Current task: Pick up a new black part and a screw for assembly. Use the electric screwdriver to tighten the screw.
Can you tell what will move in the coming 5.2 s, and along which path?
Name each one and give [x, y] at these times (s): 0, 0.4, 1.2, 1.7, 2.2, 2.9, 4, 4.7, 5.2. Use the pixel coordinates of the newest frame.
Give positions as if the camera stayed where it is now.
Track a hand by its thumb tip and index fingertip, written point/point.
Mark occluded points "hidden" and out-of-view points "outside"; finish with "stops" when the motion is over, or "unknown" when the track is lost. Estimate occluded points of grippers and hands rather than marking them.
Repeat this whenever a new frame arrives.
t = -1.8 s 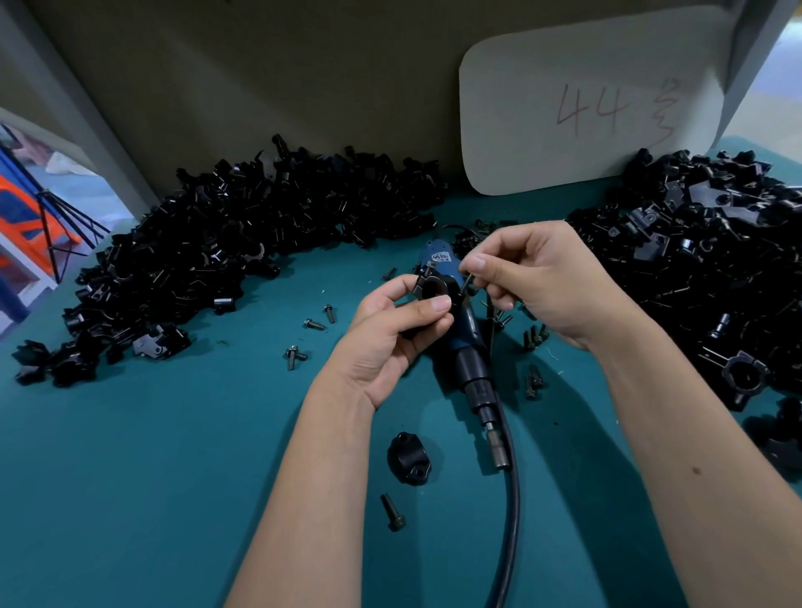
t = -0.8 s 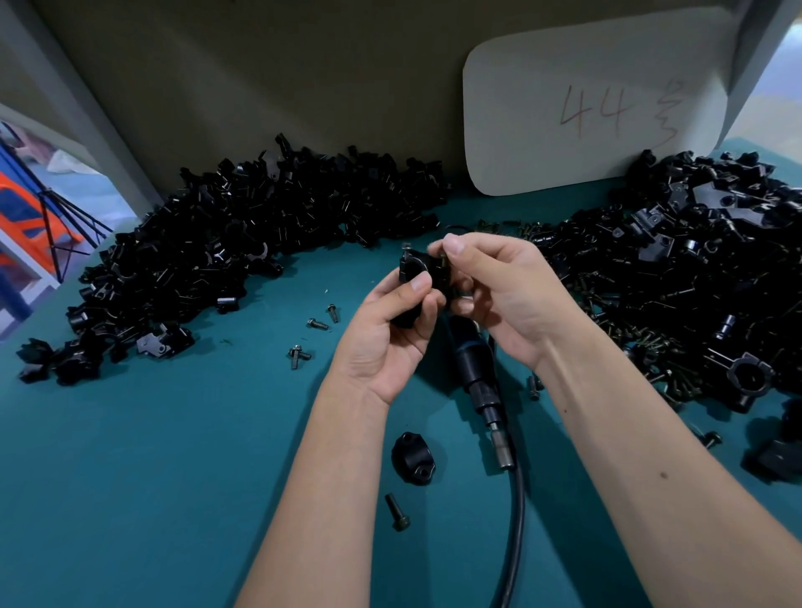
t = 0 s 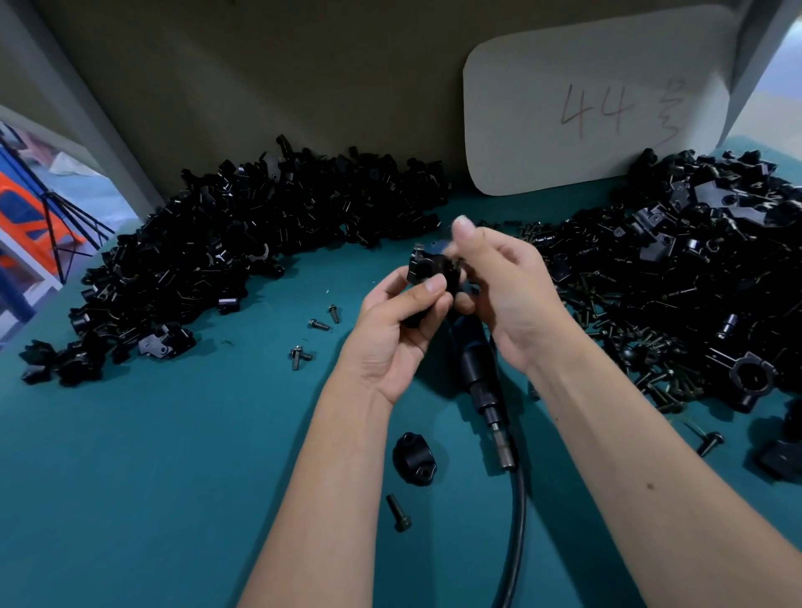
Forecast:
black ring clamp: [432, 276] [419, 272] [435, 282] [432, 276] [430, 271] [438, 277] [429, 277] [425, 287] [384, 297]
dark metal screw: [456, 261] [438, 254] hidden hidden hidden hidden hidden hidden hidden
left hand: [441, 285]/[441, 268] [433, 280]/[428, 264] [426, 269]/[430, 273] [439, 281]/[431, 270] [442, 271]/[434, 258] [449, 281]/[440, 272] [417, 267]/[431, 270] [422, 256]/[436, 266] [386, 266]/[386, 291]
right hand: [447, 235]/[449, 262] [440, 251]/[437, 249] [447, 248]/[479, 275] [447, 259]/[449, 269] [455, 247]/[458, 266] [450, 252]/[464, 288] [454, 251]/[459, 268] [414, 292]/[446, 289] [447, 254]/[480, 266]

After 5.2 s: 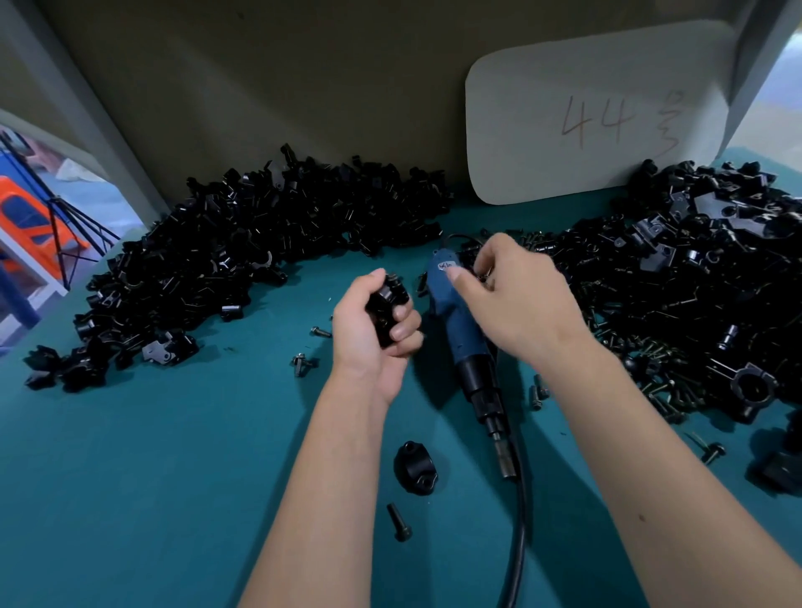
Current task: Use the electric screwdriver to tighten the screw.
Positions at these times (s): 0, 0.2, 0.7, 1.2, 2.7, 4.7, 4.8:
blue electric screwdriver: [471, 351] [468, 353] [547, 243] [615, 235] [610, 238] [649, 246] [647, 241]
black ring clamp: [386, 306] [379, 306] [402, 328] [423, 350] [419, 349] [409, 315] [419, 317]
left hand: [388, 275]/[389, 299] [381, 280]/[379, 304] [416, 303]/[403, 326] [444, 334]/[427, 343] [434, 332]/[423, 345] [452, 317]/[408, 334] [462, 321]/[412, 334]
right hand: [449, 263]/[482, 275] [435, 316]/[482, 305] [553, 171]/[545, 200] [595, 179]/[612, 203] [589, 196]/[608, 217] [686, 174]/[651, 207] [688, 175]/[651, 205]

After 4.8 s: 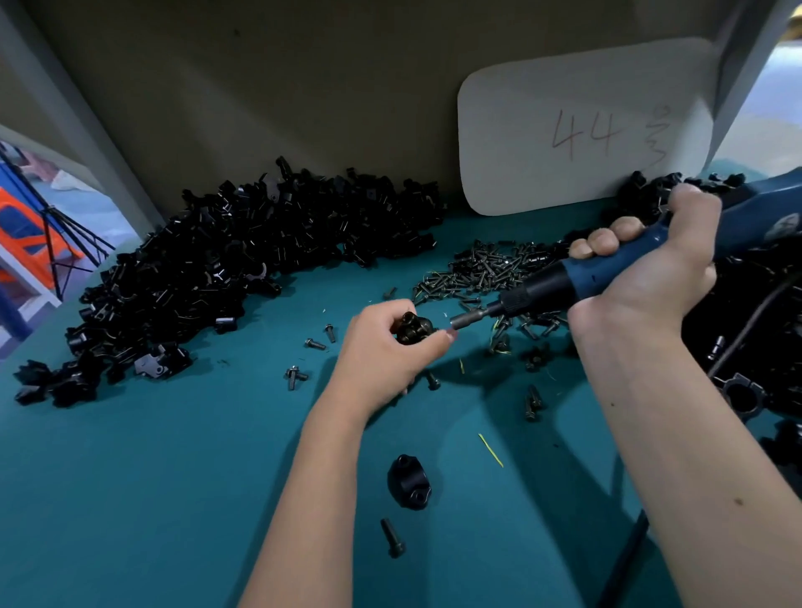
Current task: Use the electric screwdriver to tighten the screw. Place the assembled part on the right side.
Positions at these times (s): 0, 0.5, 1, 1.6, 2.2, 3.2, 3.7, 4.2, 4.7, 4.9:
blue electric screwdriver: [633, 257] [627, 254] [620, 252] [604, 270] [597, 264] [596, 266] [538, 282] [475, 361] [496, 386] [496, 386]
black ring clamp: [412, 330] [426, 335] [426, 333] [427, 342] [424, 343] [422, 342] [371, 329] [402, 316] [421, 312] [415, 301]
left hand: [455, 333]/[405, 346] [454, 347]/[416, 349] [451, 341]/[417, 344] [450, 350]/[424, 352] [447, 347]/[413, 355] [442, 338]/[405, 356] [359, 292]/[380, 323] [382, 290]/[392, 308] [401, 283]/[417, 308] [412, 288]/[410, 286]
right hand: [672, 190]/[637, 220] [643, 190]/[636, 226] [626, 202]/[616, 228] [600, 223]/[607, 246] [594, 217]/[605, 237] [595, 216]/[602, 237] [507, 218]/[523, 229] [445, 330]/[469, 307] [420, 282]/[427, 304] [418, 289]/[426, 295]

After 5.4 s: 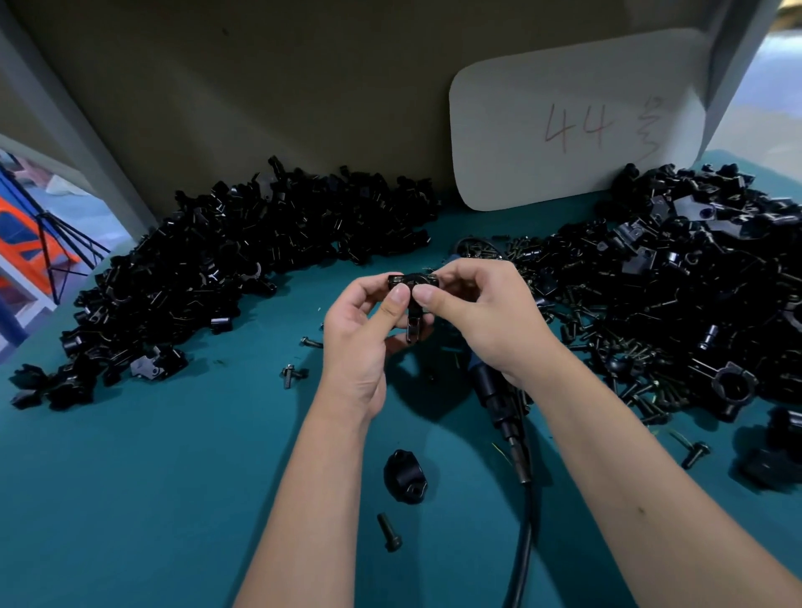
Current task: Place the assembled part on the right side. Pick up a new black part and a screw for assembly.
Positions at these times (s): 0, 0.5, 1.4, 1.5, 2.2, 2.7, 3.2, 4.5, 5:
black ring clamp: [414, 298] [434, 289] [719, 169] [704, 166] hidden hidden hidden hidden hidden
black clamp body: hidden hidden hidden hidden hidden [548, 178] [431, 227] [422, 291] [430, 295]
black clamp cap: hidden hidden hidden hidden hidden hidden hidden [458, 272] [467, 256]
left hand: [403, 290]/[403, 284] [418, 274]/[411, 265] [643, 150]/[627, 197] [618, 152]/[607, 192] [579, 200]/[573, 197] [504, 193]/[505, 206] [373, 265]/[357, 227] [441, 315]/[412, 290] [441, 303]/[434, 271]
right hand: [415, 290]/[423, 300] [434, 277]/[435, 262] [728, 166]/[727, 174] [708, 164]/[703, 169] [630, 211]/[611, 209] [547, 172]/[553, 174] [410, 235]/[425, 234] [449, 288]/[439, 259] [467, 253]/[451, 237]

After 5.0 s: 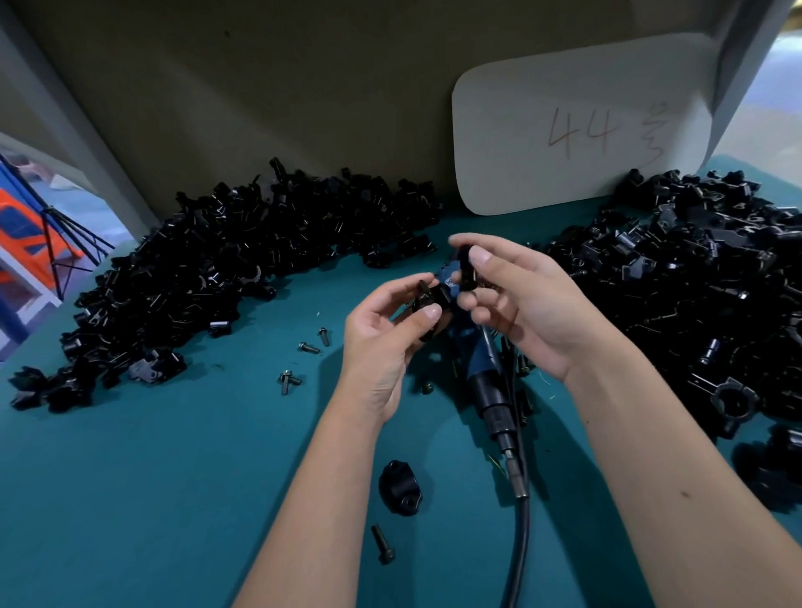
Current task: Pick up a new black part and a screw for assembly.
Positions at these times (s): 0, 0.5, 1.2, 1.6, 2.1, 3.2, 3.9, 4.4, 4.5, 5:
black clamp body: [429, 305] [422, 303] [403, 308] [414, 314] [452, 321] [438, 316] [479, 314] [542, 338] [549, 340] [620, 375]
black clamp cap: [466, 266] [441, 279] [413, 273] [427, 283] [461, 285] [443, 285] [494, 275] [563, 313] [570, 316] [635, 361]
left hand: [440, 313]/[433, 280] [428, 302]/[424, 269] [399, 285]/[408, 274] [414, 293]/[420, 286] [455, 304]/[452, 287] [440, 301]/[431, 290] [485, 295]/[478, 279] [560, 330]/[553, 309] [566, 331]/[561, 310] [650, 376]/[627, 351]
right hand: [466, 263]/[450, 246] [449, 257]/[461, 284] [412, 282]/[412, 268] [417, 298]/[426, 286] [460, 314]/[459, 298] [532, 424]/[531, 389] [603, 371]/[608, 375] [633, 431]/[627, 420] [631, 418]/[629, 411] [716, 443]/[708, 452]

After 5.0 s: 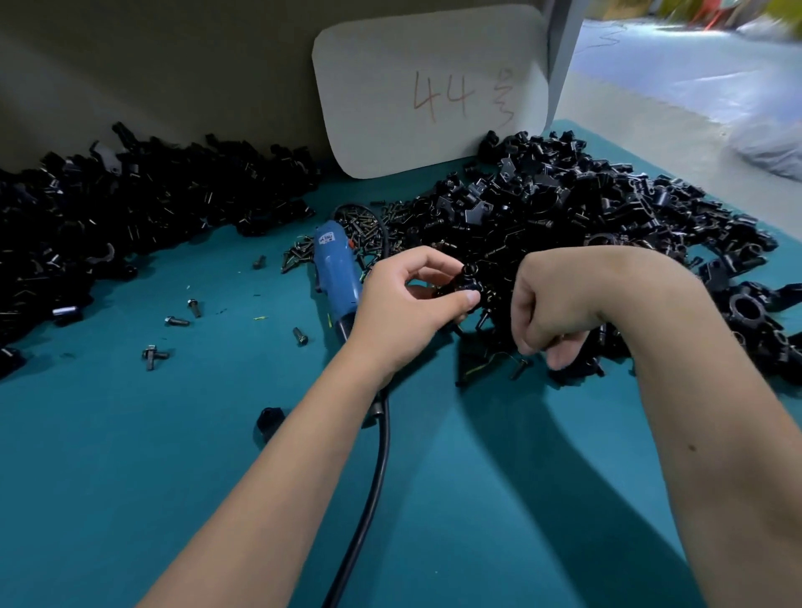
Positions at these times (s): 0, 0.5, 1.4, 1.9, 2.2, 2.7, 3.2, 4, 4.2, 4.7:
black clamp body: [456, 298] [399, 261] [370, 257] [383, 259] [351, 253] [326, 261] [273, 276] stops
black clamp cap: [466, 285] [405, 236] [378, 235] [393, 236] [358, 226] [333, 237] [278, 250] [274, 252] stops
dark metal screw: hidden hidden [481, 371] [484, 374] [486, 375] [373, 261] [269, 240] [278, 241] [282, 242] [257, 238]
left hand: [477, 296]/[460, 277] [407, 246]/[394, 236] [382, 243]/[369, 233] [392, 246]/[379, 236] [359, 239]/[348, 230] [332, 249]/[321, 234] [281, 264]/[270, 248] [285, 275]/[279, 257] [287, 275]/[282, 255] [286, 265]/[280, 245]
right hand: [533, 343]/[525, 351] [457, 351]/[472, 351] [436, 278]/[437, 263] [476, 380]/[491, 368] [468, 374]/[488, 366] [374, 254]/[383, 254] [280, 243]/[292, 243] [297, 227]/[291, 248] [298, 230]/[295, 250] [280, 227]/[279, 237]

